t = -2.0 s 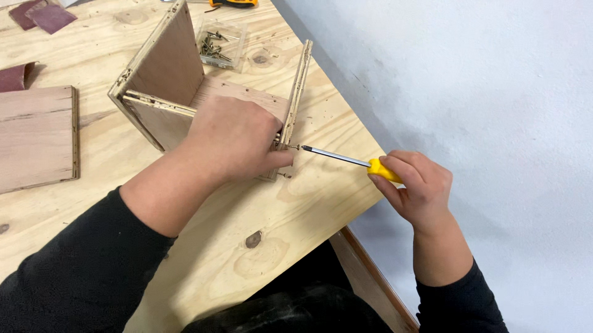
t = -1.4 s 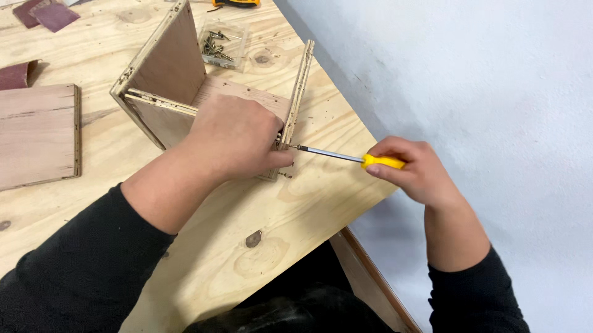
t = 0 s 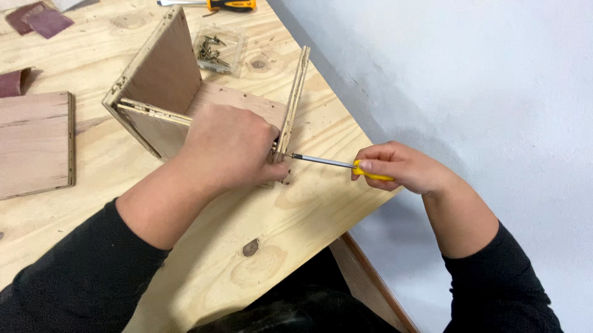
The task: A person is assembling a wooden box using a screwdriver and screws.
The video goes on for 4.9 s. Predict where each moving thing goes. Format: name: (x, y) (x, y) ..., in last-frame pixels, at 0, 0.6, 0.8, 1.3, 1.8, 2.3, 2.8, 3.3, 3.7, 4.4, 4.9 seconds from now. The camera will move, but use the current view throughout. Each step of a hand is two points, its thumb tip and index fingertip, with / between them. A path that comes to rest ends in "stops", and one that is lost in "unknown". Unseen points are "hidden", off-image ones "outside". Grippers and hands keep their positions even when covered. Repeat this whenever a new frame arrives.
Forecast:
yellow-handled screwdriver: (358, 167) (359, 167) (361, 171) (354, 171) (347, 170) (353, 167) (346, 174) (345, 174) (348, 170) (356, 174) (349, 179)
right hand: (362, 173)/(354, 177) (363, 164)/(361, 181) (361, 183)/(366, 168) (355, 180)/(350, 174) (347, 166)/(340, 176) (341, 172)/(351, 153) (348, 185)/(346, 177) (347, 175)/(340, 180) (345, 180)/(351, 165) (354, 181)/(361, 166) (352, 192)/(355, 177)

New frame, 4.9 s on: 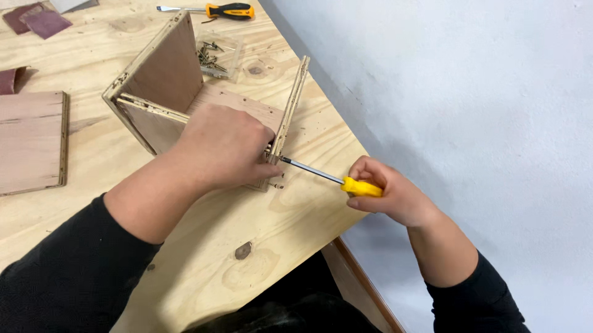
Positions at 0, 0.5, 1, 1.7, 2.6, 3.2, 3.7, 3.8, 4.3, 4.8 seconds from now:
yellow-handled screwdriver: (346, 184) (342, 174) (353, 180) (354, 176) (344, 183) (343, 183) (348, 182) (347, 183) (349, 187) (344, 201)
left hand: (272, 171)/(253, 151) (274, 169)/(254, 150) (273, 171)/(253, 152) (285, 165)/(237, 143) (279, 158)/(245, 141) (281, 162)/(247, 142) (275, 159)/(254, 142) (278, 160)/(254, 143) (277, 160)/(252, 138) (283, 154)/(250, 137)
right hand: (349, 197)/(352, 182) (345, 167)/(334, 187) (349, 188)/(352, 172) (348, 179)/(359, 163) (346, 193)/(348, 199) (343, 187)/(341, 205) (337, 189)/(356, 181) (340, 192)/(358, 197) (352, 191)/(352, 199) (343, 208)/(349, 196)

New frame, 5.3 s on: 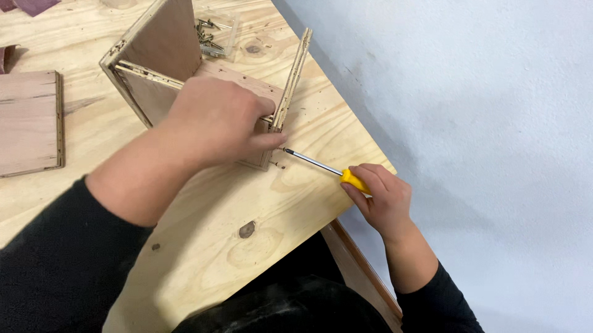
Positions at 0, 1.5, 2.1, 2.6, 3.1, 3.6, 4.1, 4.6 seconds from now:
yellow-handled screwdriver: (345, 175) (320, 147) (299, 151) (300, 133) (297, 131) (301, 133) (356, 167) (347, 167)
left hand: (284, 138)/(248, 131) (256, 145)/(256, 124) (257, 145)/(255, 130) (260, 143)/(258, 131) (260, 145)/(257, 133) (267, 144)/(259, 125) (268, 143)/(253, 125) (274, 148)/(252, 124)
right hand: (344, 182)/(353, 170) (299, 160)/(300, 154) (278, 156)/(279, 148) (281, 161)/(282, 146) (277, 157)/(284, 146) (275, 151)/(290, 144) (359, 171)/(355, 154) (343, 173)/(349, 157)

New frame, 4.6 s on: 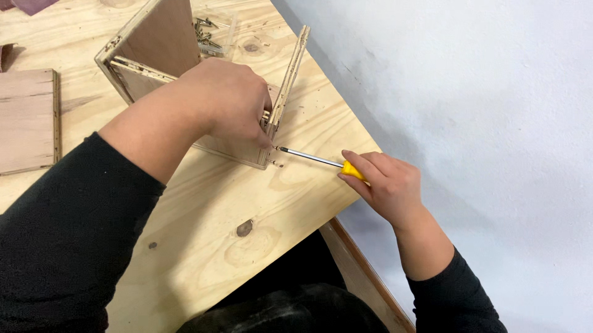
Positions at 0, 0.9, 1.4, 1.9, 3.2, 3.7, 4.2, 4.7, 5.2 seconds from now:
left hand: (271, 147)/(249, 124) (269, 149)/(259, 128) (267, 149)/(260, 131) (264, 147)/(263, 131) (251, 147)/(247, 127) (254, 147)/(250, 126) (259, 145)/(254, 122) stops
right hand: (340, 172)/(346, 156) (345, 163)/(349, 145) (342, 165)/(345, 150) (341, 160)/(335, 161) (338, 164)/(337, 146) (337, 167)/(330, 182) (340, 165)/(347, 147) (340, 184)/(343, 169) (337, 177)/(340, 179)

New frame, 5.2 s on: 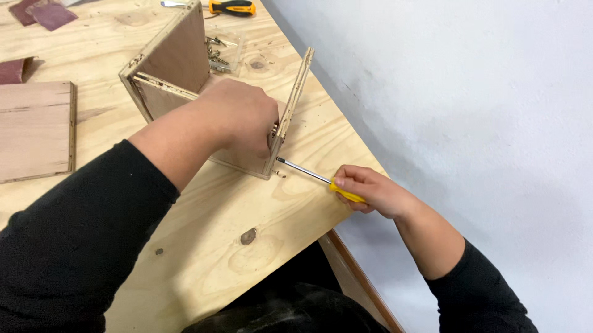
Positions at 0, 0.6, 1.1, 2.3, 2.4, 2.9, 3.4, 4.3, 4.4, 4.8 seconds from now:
small brass screw: (280, 174) (280, 174) (280, 174) (280, 174) (280, 174) (280, 174) (280, 174) (269, 169) stops
left hand: (260, 154)/(256, 135) (260, 152)/(256, 134) (263, 157)/(260, 134) (294, 153)/(257, 134) (295, 143)/(253, 130) (285, 130)/(261, 124) (285, 121)/(262, 119) stops
right hand: (336, 189)/(339, 191) (337, 179)/(338, 182) (338, 182)/(343, 164) (338, 189)/(339, 178) (340, 186)/(342, 169) (331, 178)/(327, 192) (343, 198)/(344, 189) (334, 194)/(338, 184) stops

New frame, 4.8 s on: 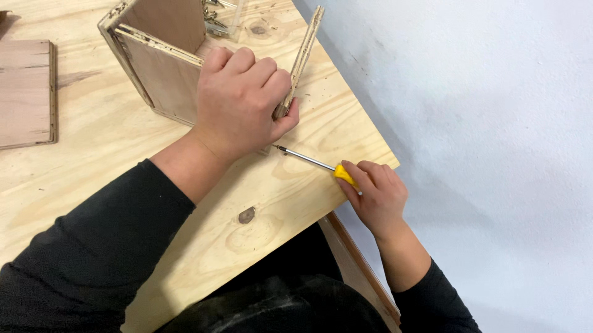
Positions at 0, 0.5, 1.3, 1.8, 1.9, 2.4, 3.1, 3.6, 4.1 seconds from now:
yellow-handled screwdriver: (337, 170) (336, 167) (329, 171) stops
left hand: (290, 90)/(269, 95) (271, 140)/(265, 117) (279, 131)/(267, 124) (280, 116)/(250, 105) (278, 114)/(251, 103) (279, 113)/(254, 102) (302, 164)/(310, 147) (296, 162)/(294, 157) (281, 126)/(255, 97)
right hand: (339, 174)/(345, 164) (339, 174)/(345, 160) (336, 181)/(340, 169) (331, 184)/(333, 173) (328, 186)/(332, 171) (328, 183)/(337, 171) (326, 185)/(335, 174) (341, 189)/(348, 172) (342, 186)/(346, 170)

